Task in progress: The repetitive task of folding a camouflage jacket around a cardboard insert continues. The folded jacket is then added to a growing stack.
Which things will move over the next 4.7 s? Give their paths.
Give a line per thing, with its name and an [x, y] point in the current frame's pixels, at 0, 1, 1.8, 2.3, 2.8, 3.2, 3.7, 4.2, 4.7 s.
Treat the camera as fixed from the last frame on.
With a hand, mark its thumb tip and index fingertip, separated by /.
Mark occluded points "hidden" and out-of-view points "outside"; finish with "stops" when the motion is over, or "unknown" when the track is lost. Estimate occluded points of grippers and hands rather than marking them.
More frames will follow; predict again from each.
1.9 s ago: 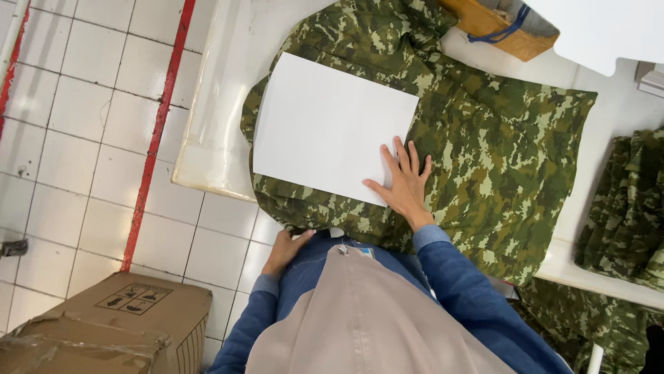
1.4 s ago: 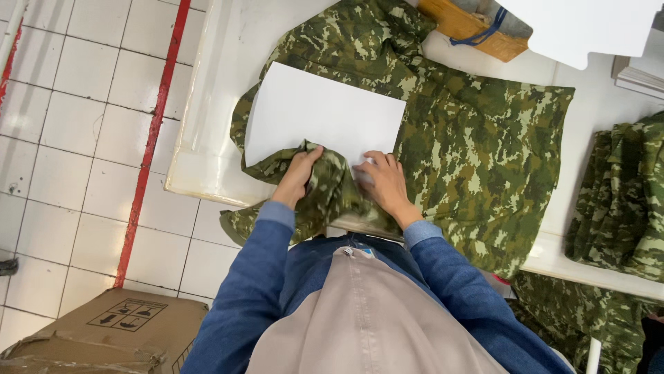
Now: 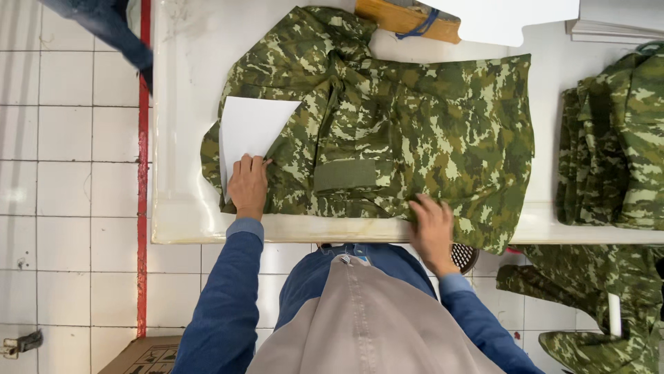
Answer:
camouflage jacket: [379, 140] [377, 134] [374, 131] [364, 131] [357, 139] [363, 158] [373, 158] [372, 160] [366, 156]
left hand: [266, 164]/[258, 173] [267, 163]/[260, 166] [267, 166]/[283, 148] [265, 170]/[285, 134] [273, 167]/[286, 133] [274, 183]/[260, 166] [232, 150]/[234, 129] [273, 162]/[264, 124] [271, 161]/[262, 121]
right hand: [409, 224]/[411, 205] [430, 183]/[441, 166] [507, 112]/[512, 111] [346, 29]/[347, 48] [337, 119]/[358, 126] [343, 224]/[370, 229] [352, 195]/[357, 197] [366, 136]/[368, 142] [508, 153]/[503, 134]

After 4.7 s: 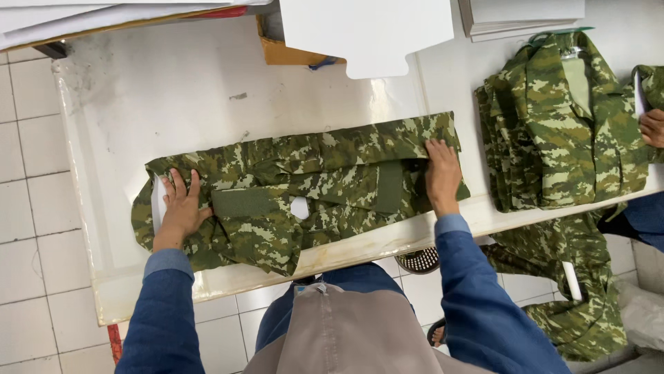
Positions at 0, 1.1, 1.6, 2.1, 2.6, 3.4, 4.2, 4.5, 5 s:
camouflage jacket: [306, 192] [297, 211] [297, 198] [304, 200] [305, 188] [283, 183] [294, 185] [290, 184] [297, 175]
left hand: [212, 215]/[195, 178] [245, 213]/[200, 181] [238, 239]/[203, 184] [228, 221]/[214, 208] [224, 212]/[227, 216] [218, 204]/[210, 204] [221, 215]/[213, 220] [227, 217]/[220, 218] [224, 213]/[222, 214]
right hand: [437, 163]/[428, 147] [391, 327]/[381, 324] [361, 177]/[368, 163] [261, 203]/[254, 200] [243, 235]/[246, 230] [302, 44]/[297, 27] [224, 204]/[213, 205] [211, 202]/[203, 210] [208, 202]/[211, 203]

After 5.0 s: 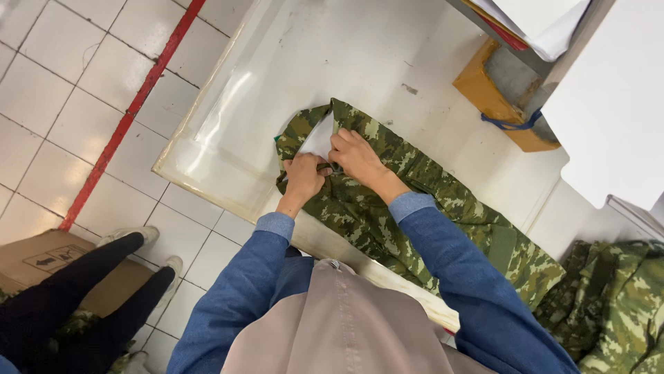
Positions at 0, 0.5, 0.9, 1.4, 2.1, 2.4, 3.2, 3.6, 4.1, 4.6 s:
camouflage jacket: [420, 197] [413, 211] [421, 219] [348, 175] [395, 159] [404, 157] [389, 209] [392, 212] [392, 201] [396, 205]
white cardboard insert: [320, 137] [320, 137] [320, 137] hidden hidden hidden hidden hidden hidden [455, 146]
clear plastic clip: [336, 169] [341, 155] [341, 155] hidden hidden hidden hidden hidden hidden hidden
left hand: [331, 173]/[326, 171] [442, 221]/[446, 190] [408, 233]/[416, 202] [335, 252]/[333, 246] [311, 184]/[312, 168] [336, 184]/[326, 207] [367, 193]/[358, 181] [373, 173]/[370, 163] [383, 137]/[391, 122] [386, 156]/[377, 145]
right hand: [336, 158]/[338, 160] [522, 290]/[548, 306] [553, 294]/[560, 289] [278, 143]/[300, 125] [405, 245]/[417, 239] [424, 225]/[423, 238] [421, 196]/[430, 205] [429, 194]/[446, 189] [442, 184]/[459, 154] [448, 189]/[455, 184]

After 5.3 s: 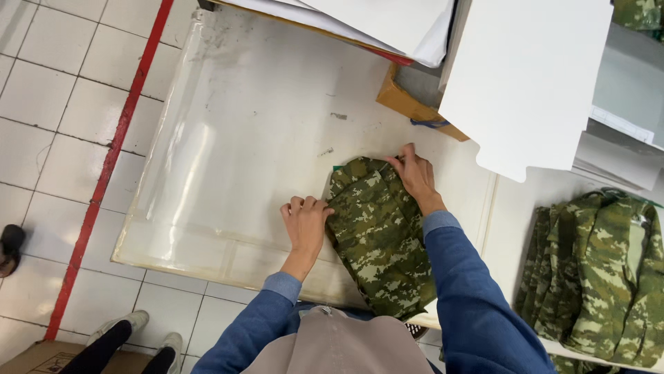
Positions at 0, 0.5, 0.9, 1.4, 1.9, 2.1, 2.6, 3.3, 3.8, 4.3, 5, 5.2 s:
camouflage jacket: [381, 234] [389, 232] [385, 229] [400, 233] [399, 230] [398, 231] [400, 231] [390, 239] [393, 240] [386, 234] [386, 239] [384, 240]
white cardboard insert: [362, 172] [364, 178] [360, 181] [364, 180] [362, 181] [363, 181] [381, 170] [356, 184] [375, 170] hidden hidden hidden
clear plastic clip: hidden hidden hidden [361, 223] [334, 221] [330, 212] [326, 210] [328, 211] [328, 211] [328, 211] [328, 211] hidden
clear plastic clip: hidden hidden hidden [411, 223] [411, 223] [411, 223] [411, 223] [396, 223] [390, 202] [393, 181] [373, 172] [368, 168]
left hand: [333, 210]/[324, 208] [334, 218]/[323, 214] [330, 216]/[324, 214] [330, 215]/[328, 213] [328, 216]/[327, 213] [327, 216]/[327, 213] [327, 217]/[327, 217] [323, 221]/[323, 213] [345, 201]/[342, 187] [377, 186]/[380, 170] [369, 177]/[365, 175] [365, 178]/[361, 174]
right hand: [396, 158]/[406, 157] [483, 127]/[481, 114] [470, 138]/[475, 133] [367, 231]/[366, 227] [345, 223]/[344, 223] [341, 215]/[340, 212] [332, 211]/[331, 207] [399, 226]/[400, 224] [394, 207]/[392, 206] [392, 186]/[396, 180] [381, 176]/[384, 174] [376, 171]/[377, 169]

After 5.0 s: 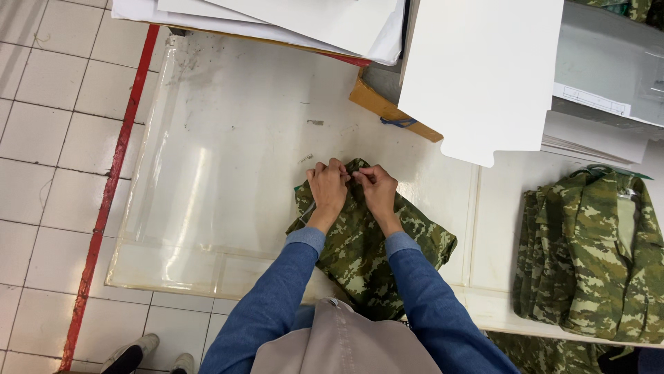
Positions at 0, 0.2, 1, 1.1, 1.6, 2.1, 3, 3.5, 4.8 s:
camouflage jacket: [368, 239] [367, 240] [375, 240] [376, 238] [386, 260] [538, 323] [627, 259] stops
camouflage jacket: [545, 355] [545, 355] [545, 355] [545, 355] [545, 355] [545, 355] [545, 355] outside [373, 351]
left hand: [347, 179]/[342, 178] [344, 181]/[340, 177] [341, 175]/[343, 173] [346, 170]/[342, 167] [324, 208]/[320, 206] [515, 311]/[528, 282] [503, 278]/[508, 271] [510, 282]/[520, 277] [338, 308]/[341, 297]
right hand: [358, 177]/[360, 175] [352, 172]/[354, 171] [415, 285]/[409, 284] [411, 282]/[419, 274] [416, 341]/[421, 329] [519, 367]/[533, 360] outside outside [411, 338]/[421, 319]

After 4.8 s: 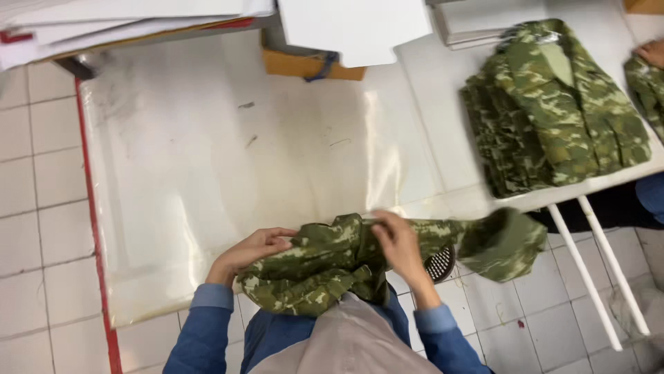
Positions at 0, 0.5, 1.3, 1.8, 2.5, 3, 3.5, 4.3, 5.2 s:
camouflage jacket: [337, 260] [249, 254] [318, 202] [326, 190] [338, 171] [306, 159] [316, 162] [309, 174] [298, 196]
left hand: [297, 241]/[304, 237] [16, 244]/[52, 228] [231, 183]/[219, 175] unknown
right hand: [373, 240]/[376, 221] [321, 274]/[318, 255] [351, 161]/[366, 142] unknown

